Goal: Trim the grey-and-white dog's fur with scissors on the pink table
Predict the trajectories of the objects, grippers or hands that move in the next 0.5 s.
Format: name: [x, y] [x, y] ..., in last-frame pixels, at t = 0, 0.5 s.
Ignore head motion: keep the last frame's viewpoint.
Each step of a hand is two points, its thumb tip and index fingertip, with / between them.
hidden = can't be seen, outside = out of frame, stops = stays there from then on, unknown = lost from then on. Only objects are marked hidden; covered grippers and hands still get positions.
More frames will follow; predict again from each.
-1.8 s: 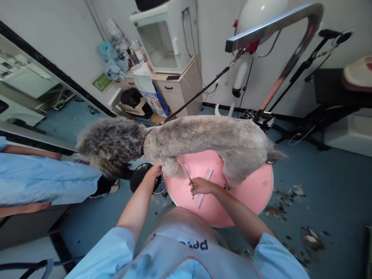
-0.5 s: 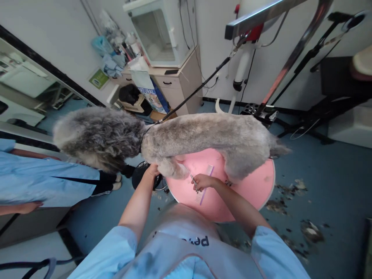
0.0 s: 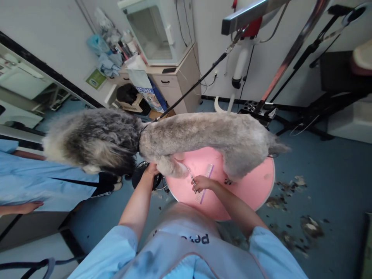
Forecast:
metal grooming scissors: [194, 182] [186, 185]
right hand: [194, 191]/[192, 187] [180, 196]/[182, 191]

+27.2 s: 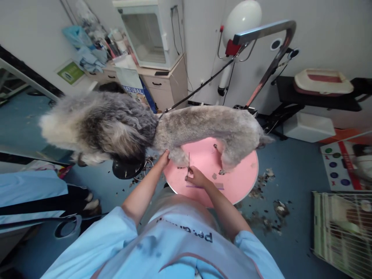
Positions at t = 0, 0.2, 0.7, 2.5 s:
metal grooming scissors: [189, 167] [192, 168] [190, 170] [183, 185]
left hand: [168, 148]/[170, 148] [168, 147]/[170, 148] [168, 148]/[171, 149] [177, 189]/[171, 192]
right hand: [190, 179]/[190, 174] [190, 178]/[190, 173] [189, 177]/[188, 173] [186, 199]/[188, 190]

